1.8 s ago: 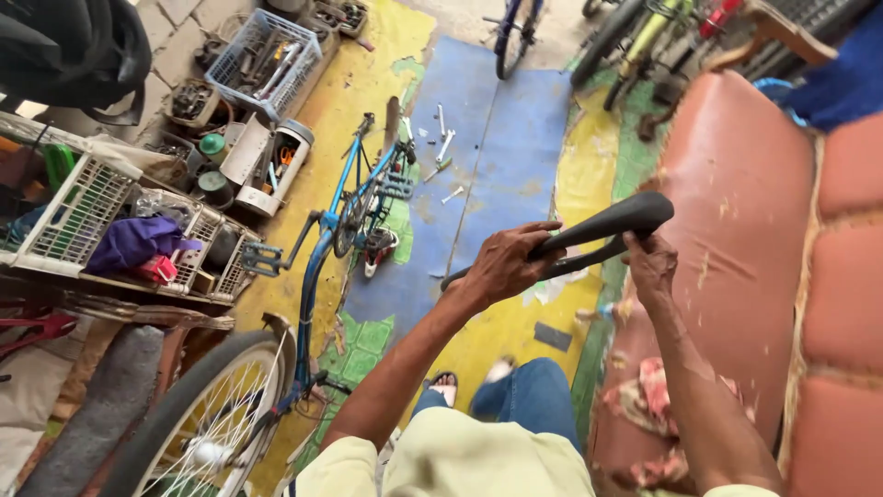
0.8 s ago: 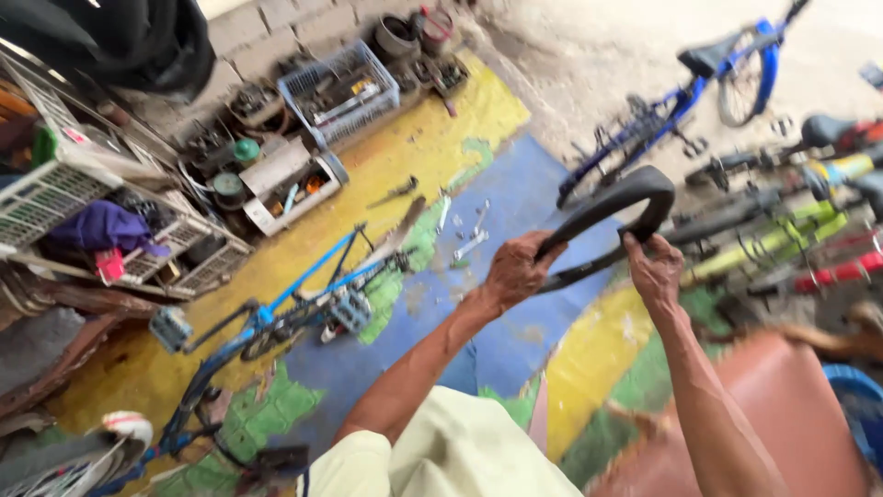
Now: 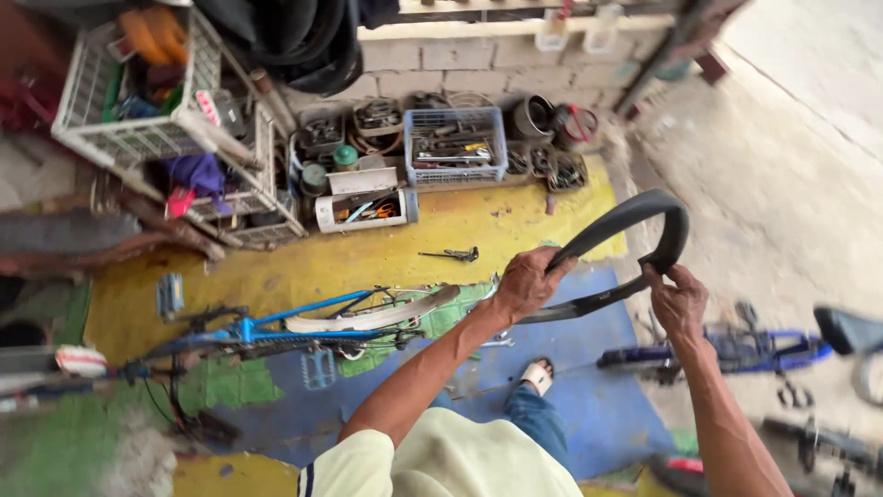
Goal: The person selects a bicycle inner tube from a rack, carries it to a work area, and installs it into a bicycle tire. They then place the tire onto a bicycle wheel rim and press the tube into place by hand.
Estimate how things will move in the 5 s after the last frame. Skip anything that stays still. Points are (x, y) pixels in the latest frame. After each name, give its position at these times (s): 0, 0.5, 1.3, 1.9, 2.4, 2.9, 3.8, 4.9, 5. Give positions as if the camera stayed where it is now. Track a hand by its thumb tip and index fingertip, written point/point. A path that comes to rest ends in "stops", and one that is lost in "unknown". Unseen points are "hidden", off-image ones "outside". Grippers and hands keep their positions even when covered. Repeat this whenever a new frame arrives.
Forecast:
black inner tube: (613, 251) (639, 182) (607, 133) (507, 47) outside outside outside outside outside
left hand: (575, 261)/(567, 260) (610, 185)/(609, 187) (563, 132)/(553, 135) (456, 33)/(458, 45) outside outside outside outside outside
right hand: (649, 269)/(653, 264) (688, 183)/(691, 180) (677, 108)/(674, 99) (583, 27)/(576, 22) outside outside (461, 14)/(454, 10) (454, 51)/(448, 53) (441, 15)/(433, 15)

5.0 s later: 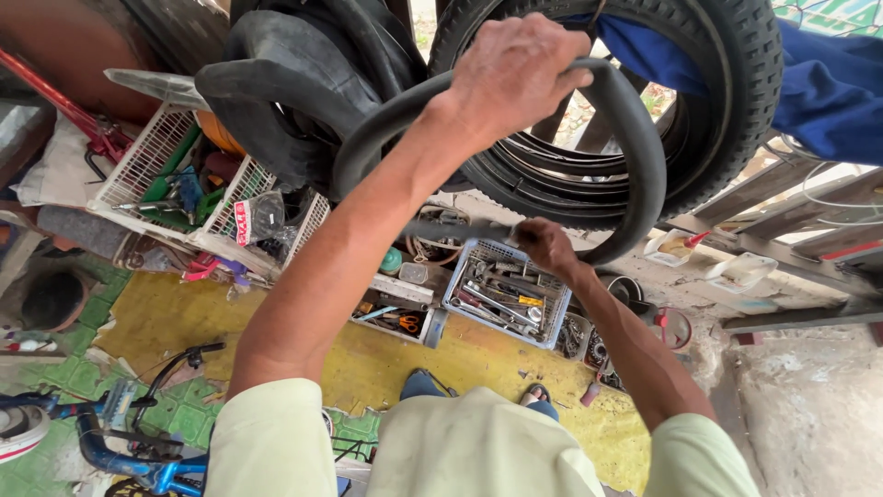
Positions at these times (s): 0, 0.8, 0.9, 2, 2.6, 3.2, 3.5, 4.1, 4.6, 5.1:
black inner tube: (502, 159) (524, 167) (525, 168) (469, 152) (400, 217) (426, 261) (446, 270) (435, 255) (453, 263) (440, 261)
dusty grey-black inner tube: hidden hidden hidden hidden hidden hidden hidden (530, 205) (521, 183) (545, 127)
left hand: (589, 75)/(562, 67) (585, 94)/(572, 87) (580, 98)/(572, 87) (465, 71)/(449, 73) (417, 174)/(400, 153) (477, 203)/(470, 178) (486, 220)/(490, 190) (478, 216)/(489, 195) (482, 217)/(492, 191) (473, 219)/(484, 189)
right hand: (513, 229)/(505, 223) (502, 196)/(508, 209) (502, 194)/(509, 208) (501, 247)/(501, 245) (549, 157)/(541, 158) (508, 184)/(516, 188) (507, 192)/(512, 193) (516, 185)/(514, 192) (542, 155)/(531, 158) (580, 66)/(579, 73)

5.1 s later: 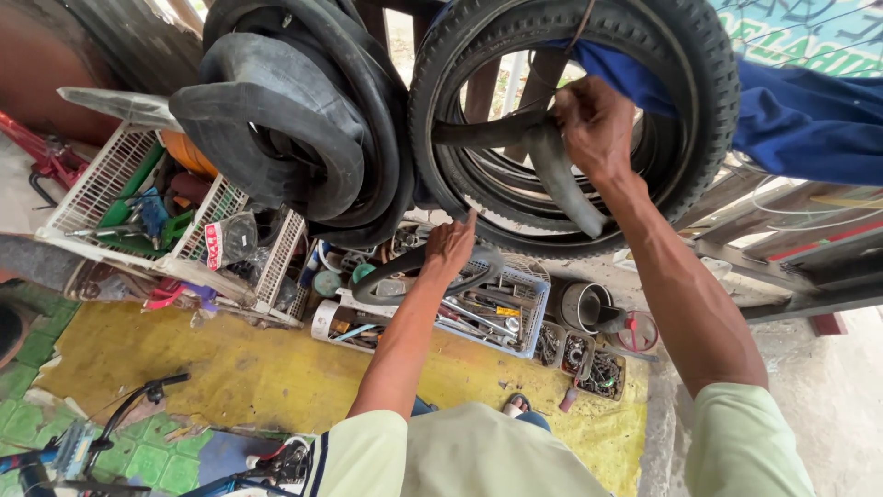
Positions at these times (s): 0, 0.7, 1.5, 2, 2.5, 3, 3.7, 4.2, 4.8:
black inner tube: (428, 276) (480, 275) (477, 273) (460, 265) (392, 265) (432, 294) (435, 268) (378, 219) (400, 216)
dusty grey-black inner tube: (535, 145) (512, 191) (497, 205) (513, 193) (490, 169) (534, 195) (546, 194) (562, 193) (564, 176)
knobby black bicycle tire: (573, 117) (573, 117) (561, 112) (559, 107) (570, 108) (579, 99) (579, 99) (589, 107) (596, 111)
left hand: (459, 233)/(469, 204) (532, 236)/(503, 223) (507, 212)/(496, 219) (462, 206)/(458, 204) (390, 198)/(379, 203) (473, 249)/(458, 229) (470, 220)/(466, 208) (446, 125)/(403, 121) (444, 135)/(413, 128)
right hand: (568, 88)/(566, 94) (521, 160)/(523, 154) (628, 202)/(680, 174) (631, 203)/(682, 171) (648, 188)/(692, 162) (609, 172)/(630, 155) (447, 152)/(461, 128) (466, 172)/(457, 162) (536, 155)/(530, 151)

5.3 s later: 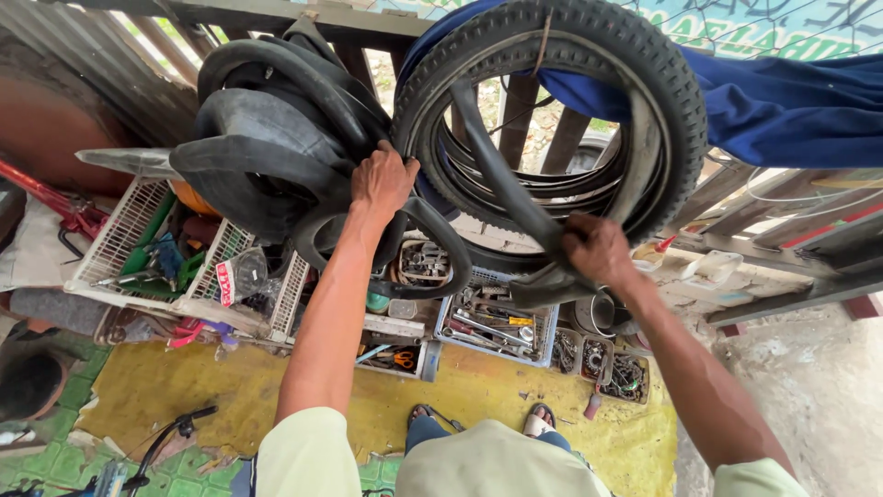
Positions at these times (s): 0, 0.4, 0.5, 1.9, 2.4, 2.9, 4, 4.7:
black inner tube: (384, 246) (384, 242) (381, 243) (369, 228) (398, 209) (449, 200) (460, 193) (464, 203)
dusty grey-black inner tube: (559, 200) (532, 189) (532, 189) (545, 194) (547, 174) (579, 194) (584, 173) (564, 179)
knobby black bicycle tire: (550, 131) (550, 126) (549, 125) (563, 99) (562, 94) (551, 107) (546, 114) (545, 118)
left hand: (416, 159)/(387, 158) (421, 151)/(399, 164) (424, 148)/(403, 162) (429, 115)/(421, 118) (459, 78)/(441, 73) (578, 64)/(573, 68) (608, 91)/(599, 96) (587, 99)/(574, 105)
right hand: (571, 238)/(564, 238) (543, 218)/(545, 195) (590, 171)/(595, 141) unknown

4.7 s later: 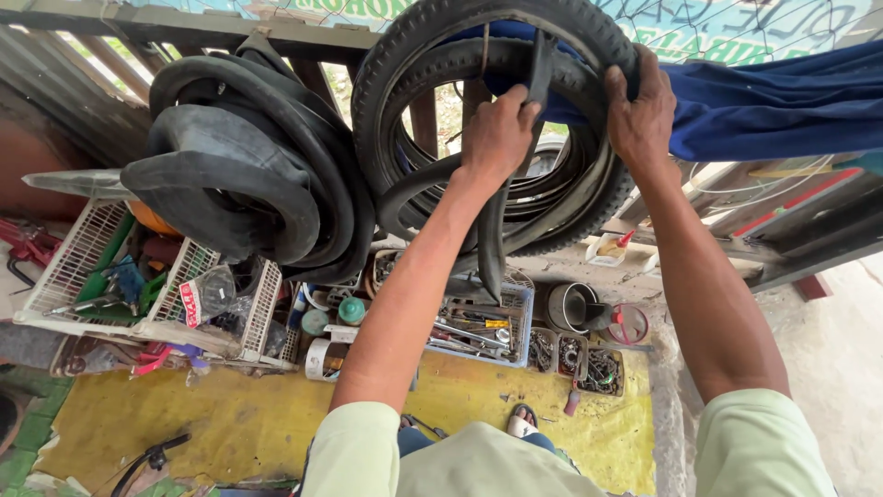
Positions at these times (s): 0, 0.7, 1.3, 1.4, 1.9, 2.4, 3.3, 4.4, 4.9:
black inner tube: (428, 207) (420, 157) (416, 144) (419, 141) (422, 145) (430, 142) (420, 201) (395, 213) (398, 203)
dusty grey-black inner tube: (521, 179) (510, 172) (507, 176) (506, 173) (499, 177) (484, 212) (484, 239) (514, 179) (522, 176)
knobby black bicycle tire: (502, 121) (505, 109) (510, 103) (511, 103) (508, 108) (503, 110) (521, 123) stops
left hand: (538, 102)/(526, 108) (494, 24)/(473, 56) (499, 7)/(489, 40) (509, 12)/(488, 48) (515, 15)/(483, 48) (517, 14)/(486, 41) (469, 139)/(461, 128) (425, 87)/(422, 91) (427, 74)/(413, 77)
right hand: (613, 69)/(635, 45) (534, 86)/(564, 68) (537, 54)/(546, 58) (536, 56)/(546, 62) (510, 87)/(521, 98) (440, 232)/(440, 232) (497, 207)/(502, 197) (401, 327)/(392, 261) (405, 320)/(411, 315)

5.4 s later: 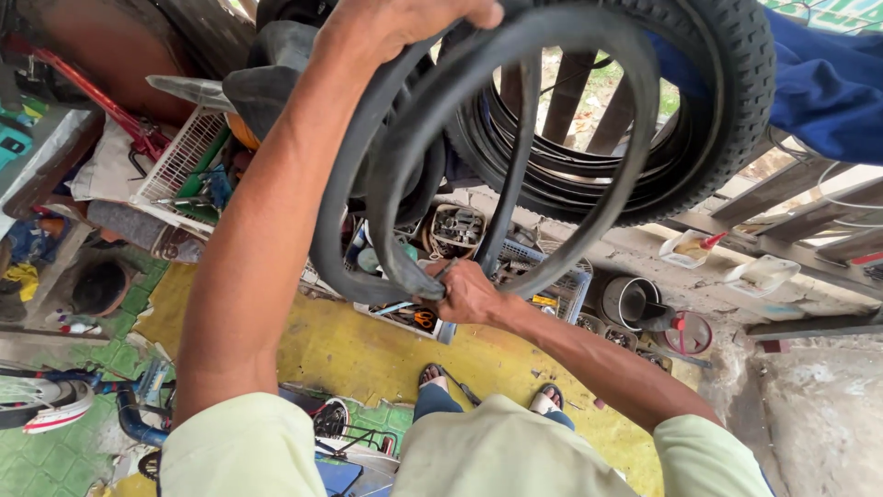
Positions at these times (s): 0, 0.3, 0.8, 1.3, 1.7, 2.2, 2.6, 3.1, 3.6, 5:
black inner tube: (421, 166) (395, 183) (430, 209) (405, 215) (434, 280) (429, 263) (440, 240) (443, 271) (461, 262) (471, 269)
dusty grey-black inner tube: (513, 155) (505, 151) (482, 153) (480, 199) (473, 250) (459, 268) (476, 257) (480, 268) (521, 255) (526, 270)
right hand: (423, 296)/(424, 290) (416, 266)/(409, 262) (378, 200)/(395, 200) (402, 219)/(426, 204) (427, 298)/(447, 264) (455, 293)/(461, 263) (462, 287)/(477, 280) (489, 272)/(492, 277) (536, 231)/(542, 237) (525, 245)/(529, 248)

